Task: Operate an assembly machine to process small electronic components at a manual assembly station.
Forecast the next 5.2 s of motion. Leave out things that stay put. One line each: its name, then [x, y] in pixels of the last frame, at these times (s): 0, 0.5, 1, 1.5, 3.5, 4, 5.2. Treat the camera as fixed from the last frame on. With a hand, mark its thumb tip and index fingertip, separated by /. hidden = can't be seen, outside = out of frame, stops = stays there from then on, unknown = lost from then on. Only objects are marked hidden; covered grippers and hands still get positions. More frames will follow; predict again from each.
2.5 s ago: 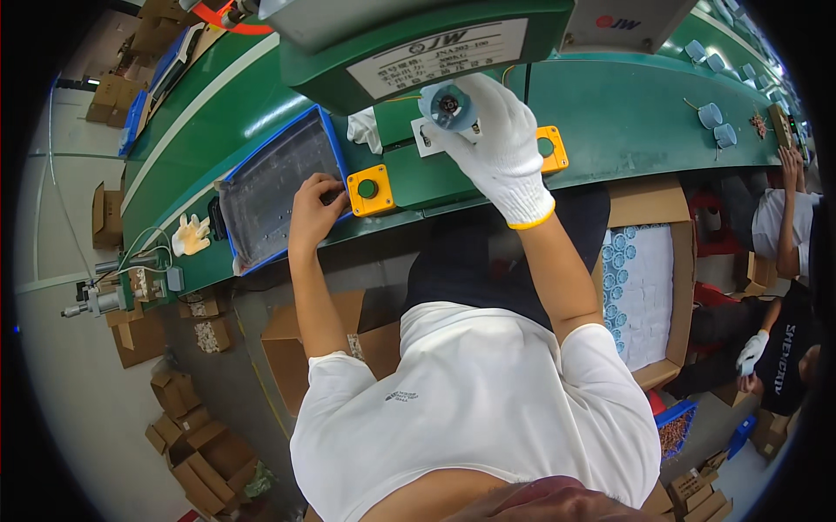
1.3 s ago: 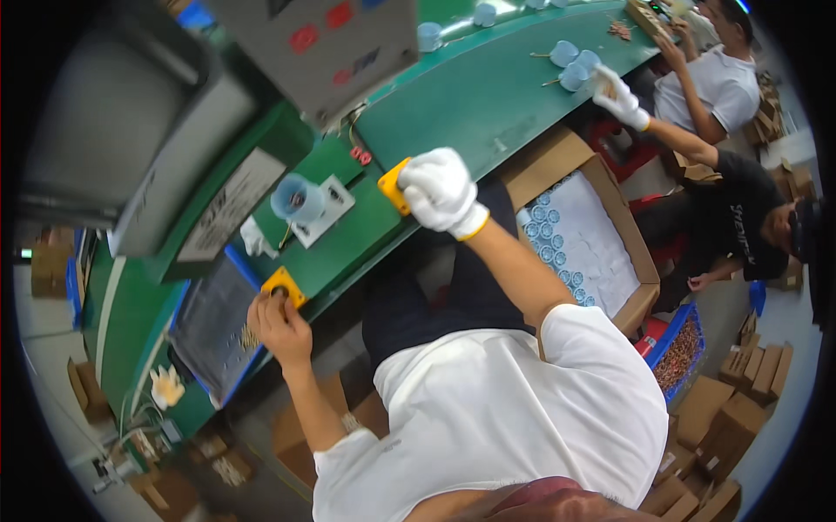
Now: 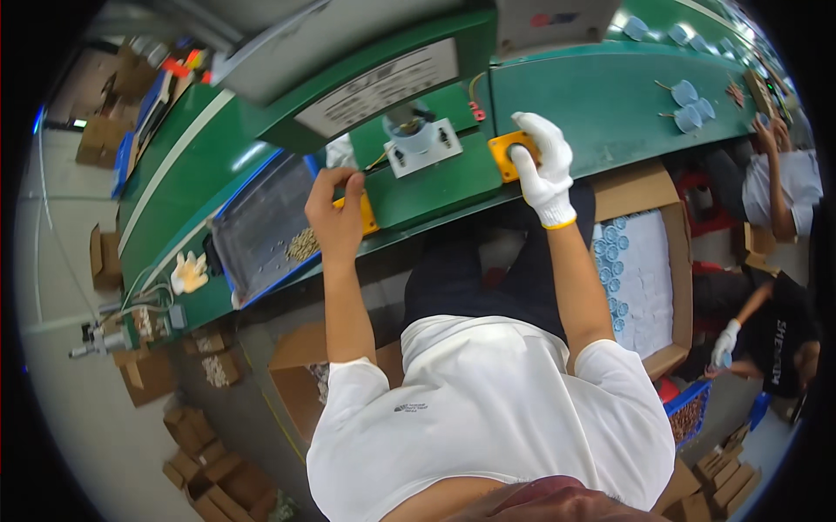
light blue plastic cup housing with wire: [687, 119] [687, 119] [687, 119] [687, 119] [687, 119] [686, 115] [404, 131]
left hand: [360, 173]/[351, 174] [408, 121]/[392, 113] [351, 209]/[345, 202] [316, 218]/[310, 209] [312, 218]/[309, 213] [310, 216]/[309, 209] [352, 220]/[348, 213]
right hand: [516, 144]/[518, 121] [506, 155]/[509, 130] [518, 156]/[515, 151] [531, 146]/[523, 122] [525, 31]/[535, 22] [675, 106]/[694, 107] [397, 148]/[406, 100]

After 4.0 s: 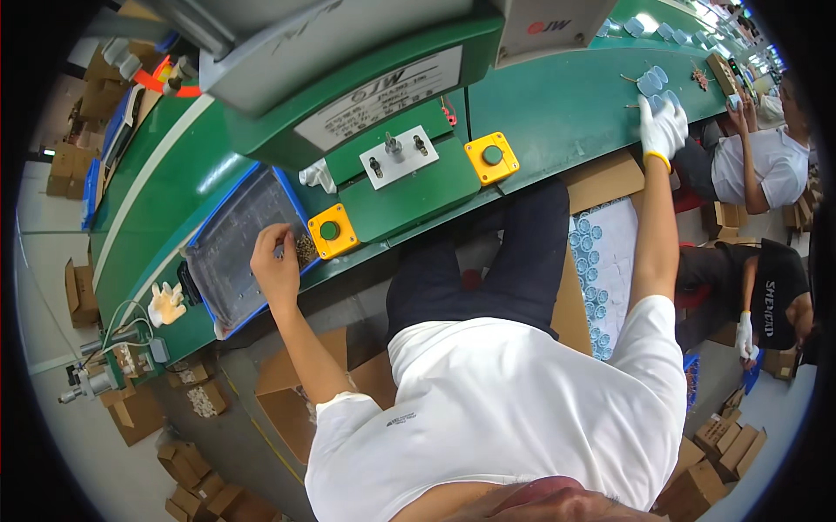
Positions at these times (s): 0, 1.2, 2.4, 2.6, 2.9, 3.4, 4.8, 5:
light blue plastic cup housing with wire: [657, 106] [390, 139] stops
left hand: [288, 233]/[286, 226] [332, 234]/[327, 227] [338, 233]/[337, 226] [328, 231]/[324, 226] [335, 226]/[330, 223] [343, 187]/[334, 183] [331, 229]/[323, 225] [302, 223]/[299, 217]
right hand: [645, 97]/[664, 97] [377, 158]/[385, 108] [491, 161]/[491, 155] [509, 139]/[497, 132] [526, 119]/[501, 114] [499, 148]/[494, 127] [480, 156]/[488, 152] [502, 145]/[490, 128]

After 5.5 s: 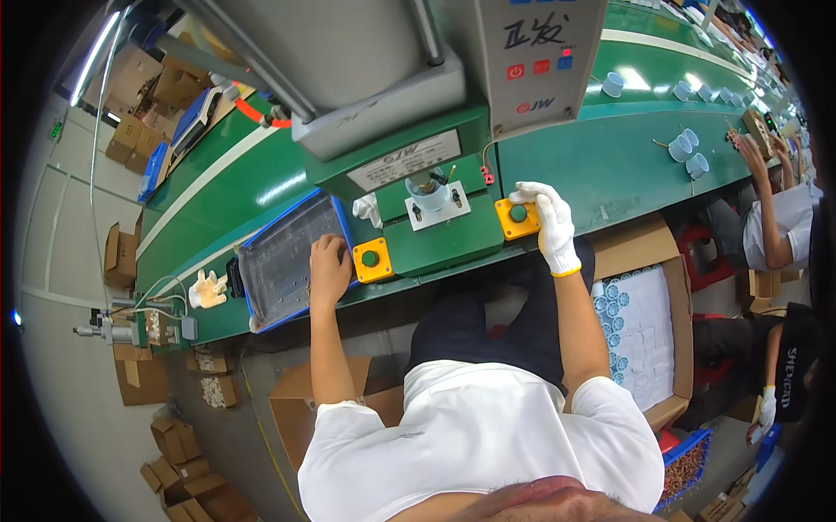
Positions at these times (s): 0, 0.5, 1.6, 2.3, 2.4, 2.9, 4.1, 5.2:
light blue plastic cup housing with wire: [427, 191] [427, 191] hidden hidden hidden [374, 217] hidden hidden
light blue plastic cup housing with wire: [679, 149] [679, 149] [679, 149] [679, 149] [679, 149] [679, 149] [679, 150] [552, 157]
light blue plastic cup housing with wire: [696, 166] [696, 166] [696, 166] [696, 166] [696, 166] [696, 166] [692, 167] [576, 180]
light blue plastic cup housing with wire: [688, 138] [688, 138] [688, 138] [688, 138] [688, 138] [688, 138] [689, 138] [596, 163]
left hand: [346, 250]/[344, 243] [344, 242]/[340, 254] [343, 244]/[337, 259] [339, 242]/[334, 257] [339, 242]/[334, 256] [341, 244]/[337, 257] [338, 250]/[333, 258] [327, 253]/[318, 268]
right hand: [537, 194]/[522, 184] [441, 211]/[468, 156] [429, 194]/[434, 164] [367, 200]/[378, 198] [366, 194]/[377, 192] [386, 216]/[372, 195] [689, 149]/[690, 141] [702, 155]/[722, 153]

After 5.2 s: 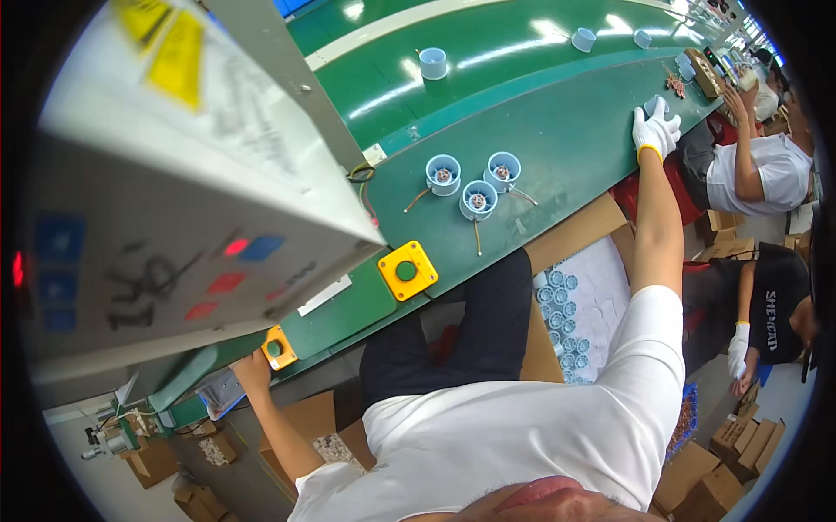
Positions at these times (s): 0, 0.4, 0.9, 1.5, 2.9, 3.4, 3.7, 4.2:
light blue plastic cup housing with wire: [654, 107] [621, 120] [286, 300] [285, 287] [297, 275] stops
left hand: [246, 332]/[244, 347] [252, 323]/[251, 327] [252, 326]/[250, 325] [252, 333]/[250, 331] [269, 330]/[273, 329] [275, 326]/[269, 324] [265, 316]/[260, 313] [296, 264]/[284, 254]
right hand: [640, 110]/[663, 103] [613, 121]/[640, 119] [293, 300]/[280, 265] [293, 293]/[296, 259] [406, 266]/[403, 246] [409, 265]/[404, 246] stops

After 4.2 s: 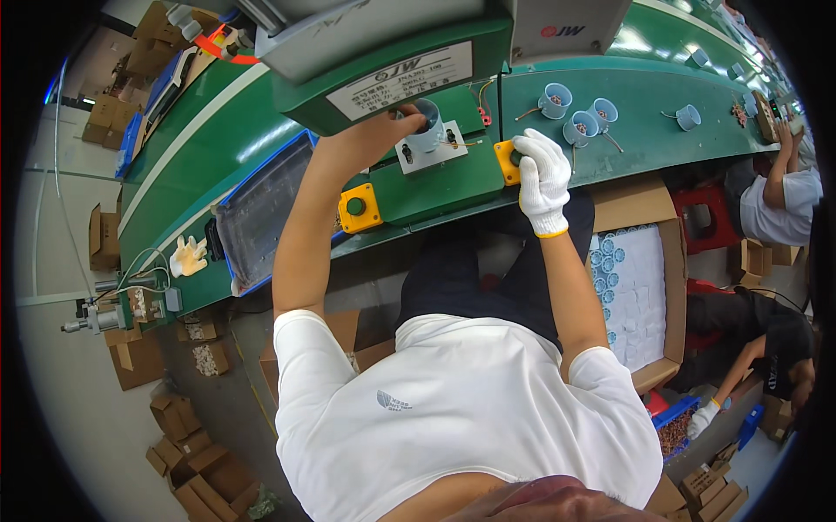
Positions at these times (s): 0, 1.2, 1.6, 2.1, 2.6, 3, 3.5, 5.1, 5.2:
left hand: [422, 119]/[406, 112] [419, 137]/[443, 125] [423, 139]/[431, 122] [402, 130]/[409, 117] [377, 122]/[371, 99] [410, 119]/[400, 110] [406, 126]/[398, 118] [320, 211]/[316, 212] [320, 211]/[316, 212]
right hand: [522, 157]/[518, 143] [525, 160]/[519, 152] [526, 158]/[521, 152] [521, 163]/[517, 157] [527, 158]/[521, 150] [522, 161]/[517, 156] [522, 162]/[521, 160] [515, 158]/[516, 151] [512, 156]/[515, 147]

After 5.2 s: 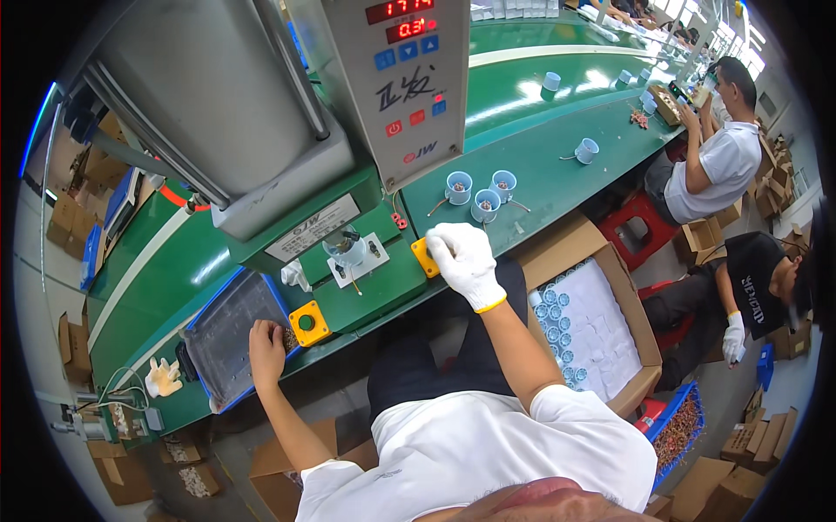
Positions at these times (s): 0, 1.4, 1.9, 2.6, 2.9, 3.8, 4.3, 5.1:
light blue plastic cup housing with wire: [503, 185] [503, 185] [524, 175] [346, 242] [350, 241] [357, 241] [365, 242] [357, 240]
left hand: [278, 328]/[275, 329] [279, 326]/[277, 330] [281, 334]/[278, 334] [278, 338]/[275, 335] [283, 332]/[281, 325] [311, 330]/[309, 325] [315, 329]/[313, 322] [311, 322]/[309, 320]
right hand: [430, 248]/[431, 239] [460, 138]/[461, 133] [512, 182]/[525, 174] [337, 260]/[346, 222] [338, 260]/[344, 224] [342, 261]/[350, 223] [350, 256]/[363, 230] [439, 248]/[433, 236]

